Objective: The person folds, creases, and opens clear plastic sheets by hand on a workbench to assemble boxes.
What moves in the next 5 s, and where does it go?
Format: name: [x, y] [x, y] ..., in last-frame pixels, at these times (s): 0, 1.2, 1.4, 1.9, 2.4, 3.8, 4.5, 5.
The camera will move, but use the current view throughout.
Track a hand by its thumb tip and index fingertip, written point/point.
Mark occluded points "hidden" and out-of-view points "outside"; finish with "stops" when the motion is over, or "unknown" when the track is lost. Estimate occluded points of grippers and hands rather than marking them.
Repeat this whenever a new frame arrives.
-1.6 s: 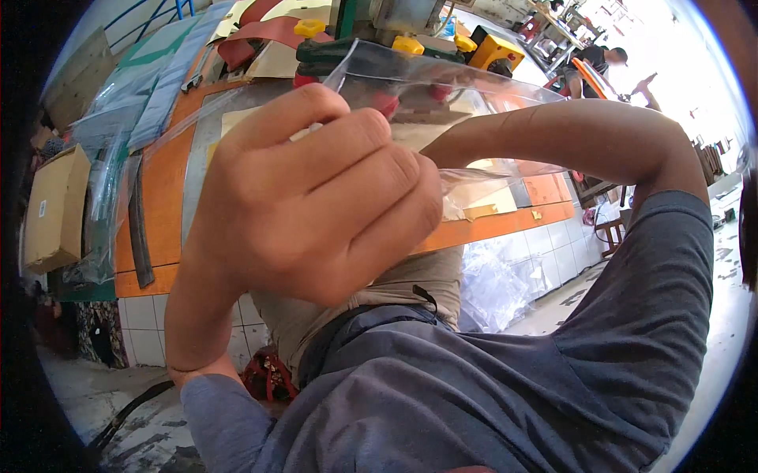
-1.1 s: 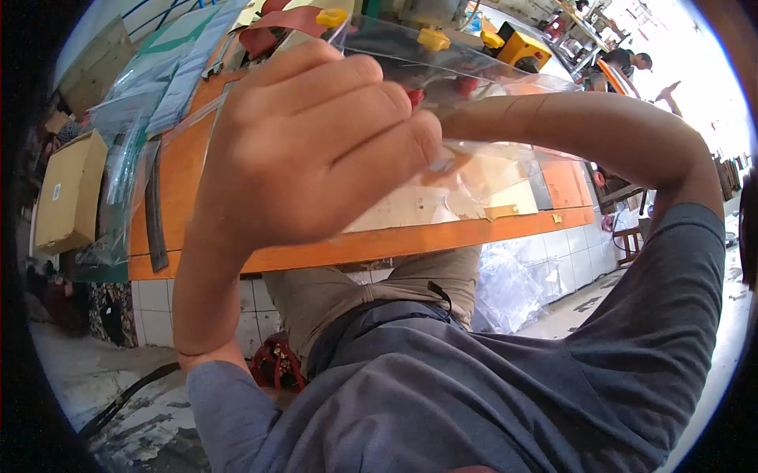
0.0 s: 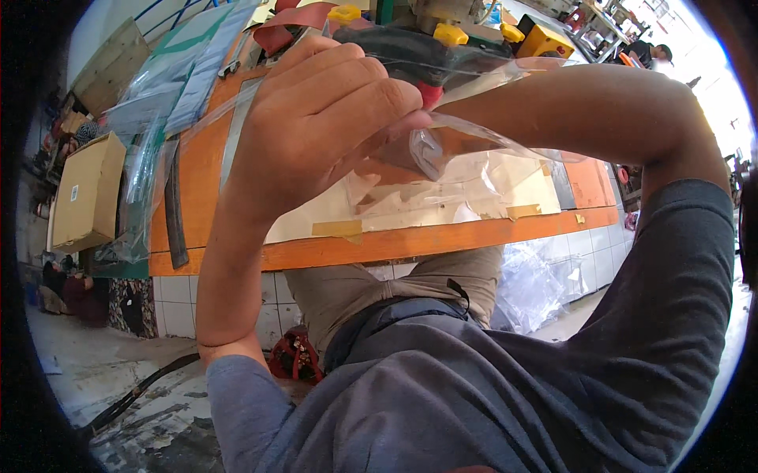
clear plastic box: [415, 148] [427, 136] [430, 133] [430, 115] [448, 112] [429, 123] [429, 137] [419, 131]
left hand: [414, 124]/[408, 103] [400, 107]/[403, 91] [394, 99]/[396, 82] [314, 127]/[223, 59] [317, 148]/[283, 94] [270, 125]/[278, 103] [330, 152]/[315, 113] [311, 116]/[310, 105]

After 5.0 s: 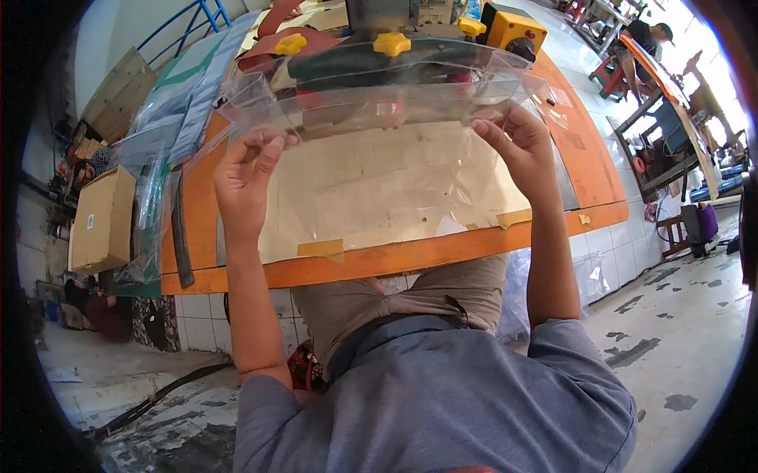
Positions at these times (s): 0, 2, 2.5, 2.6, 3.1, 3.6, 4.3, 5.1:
left hand: [277, 146]/[278, 135] [278, 90]/[273, 82] [274, 92]/[265, 93] [274, 92]/[266, 92] [266, 94]/[262, 85] [265, 98]/[262, 88] [269, 95]/[265, 90] [284, 96]/[266, 63]
right hand: [479, 129]/[479, 118] [491, 94]/[502, 73] [492, 86]/[499, 41] [494, 89]/[496, 37] [510, 102]/[527, 48] [498, 91]/[495, 63] [503, 75]/[512, 42] [513, 68]/[504, 60]

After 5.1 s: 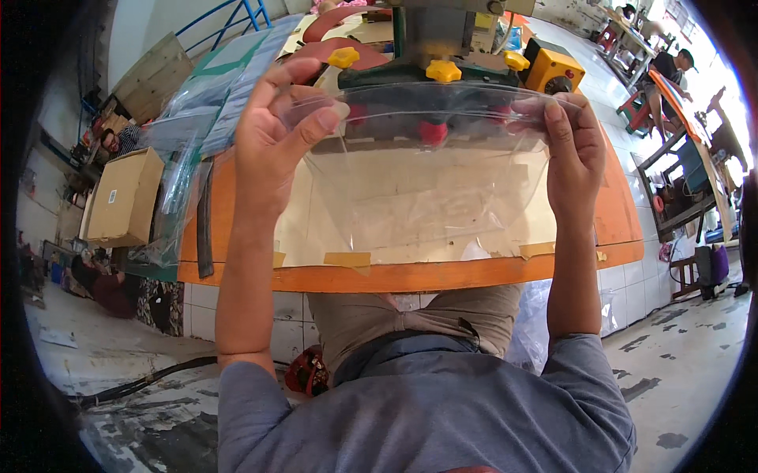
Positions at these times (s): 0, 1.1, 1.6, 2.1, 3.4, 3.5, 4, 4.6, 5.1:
clear plastic box: [420, 166] [419, 169] [421, 171] [429, 169] [426, 168] [426, 167] [429, 166] [416, 180] [474, 180]
left hand: [337, 110]/[319, 73] [306, 110]/[315, 102] [293, 102]/[326, 97] [329, 125]/[344, 118] [304, 111]/[309, 91] [309, 106]/[310, 89] [329, 138]/[321, 112] [347, 204]/[340, 181] [351, 216]/[346, 198]
right hand: [551, 108]/[543, 98] [567, 121]/[541, 111] [567, 117]/[540, 109] [569, 121]/[547, 107] [543, 130]/[526, 122] [546, 131]/[526, 123] [538, 151]/[525, 134] [527, 178]/[524, 161] [582, 196]/[572, 186]

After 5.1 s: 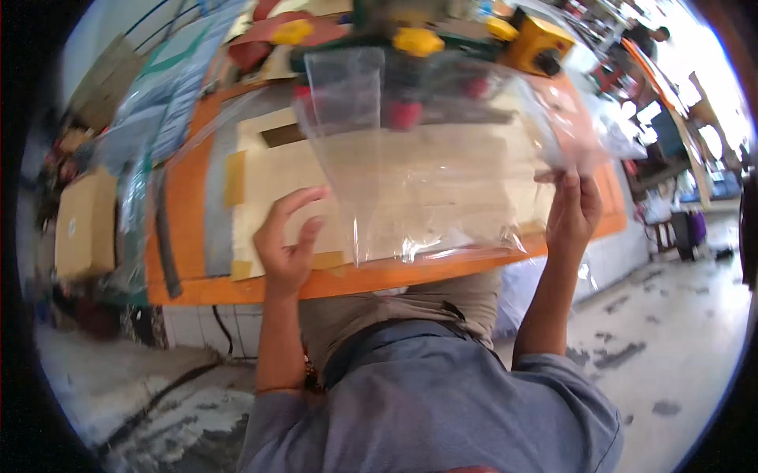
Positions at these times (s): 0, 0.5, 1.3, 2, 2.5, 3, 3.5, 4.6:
clear plastic box: [450, 160] [629, 225] [537, 294] hidden hidden hidden hidden hidden
clear plastic sheet: hidden hidden hidden hidden hidden [116, 145] [123, 143] [178, 138]
left hand: [318, 215]/[309, 195] [289, 212]/[293, 192] [290, 210]/[296, 196] [296, 215]/[304, 211] [180, 129]/[186, 130] [156, 130]/[145, 122] [168, 118]/[156, 113] [117, 237]/[131, 224]
right hand: [571, 175]/[559, 164] [655, 276]/[651, 266] [496, 315]/[490, 316] [468, 267]/[469, 251] [447, 262]/[441, 248] [459, 255]/[459, 247] [456, 261]/[462, 254] [446, 258]/[451, 255]

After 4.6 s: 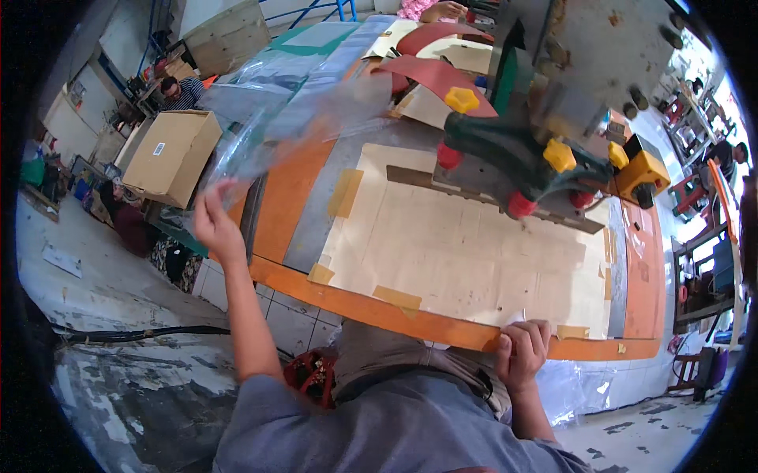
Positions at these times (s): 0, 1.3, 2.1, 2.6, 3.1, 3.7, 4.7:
clear plastic sheet: [302, 130] [406, 298] [428, 307] [441, 303] [450, 302] [450, 296] [443, 307]
left hand: [209, 189]/[226, 184] [381, 338]/[386, 293] [410, 328]/[414, 302] [435, 326]/[432, 282] [438, 334]/[440, 290] [428, 294]/[436, 263] [430, 279]/[434, 247]
right hand: [502, 335]/[506, 333] [463, 330]/[473, 287] [493, 310]/[513, 273] [530, 306]/[530, 292] [521, 298]/[535, 276] [471, 336]/[479, 320] [469, 380]/[481, 379]

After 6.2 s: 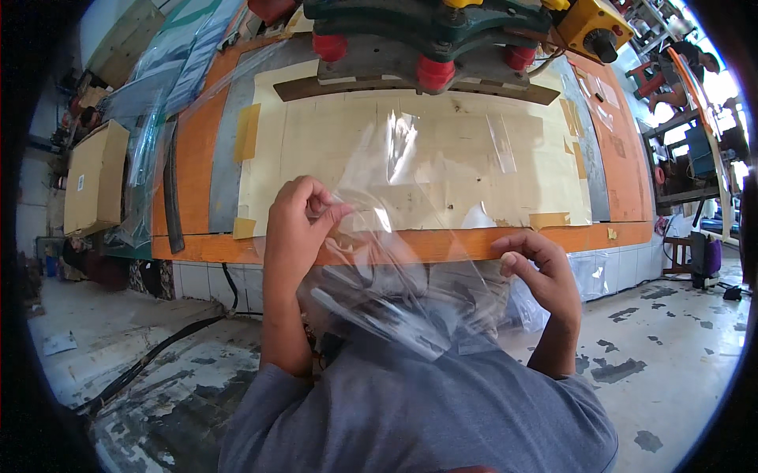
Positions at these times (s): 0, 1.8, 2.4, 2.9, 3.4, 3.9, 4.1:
clear plastic sheet: [397, 242] [336, 240] [326, 241] [335, 242] [363, 224] [318, 243] [315, 243]
left hand: [347, 207]/[323, 198] [260, 188]/[267, 182] [168, 229]/[238, 188] [156, 283]/[242, 177] [167, 269]/[205, 192] [146, 280]/[139, 245] [176, 246]/[158, 211]
right hand: [502, 259]/[499, 247] [454, 279]/[448, 268] [460, 272]/[455, 259] [473, 249]/[468, 235] [539, 176]/[540, 151] [557, 179]/[551, 142] [549, 185]/[538, 149]

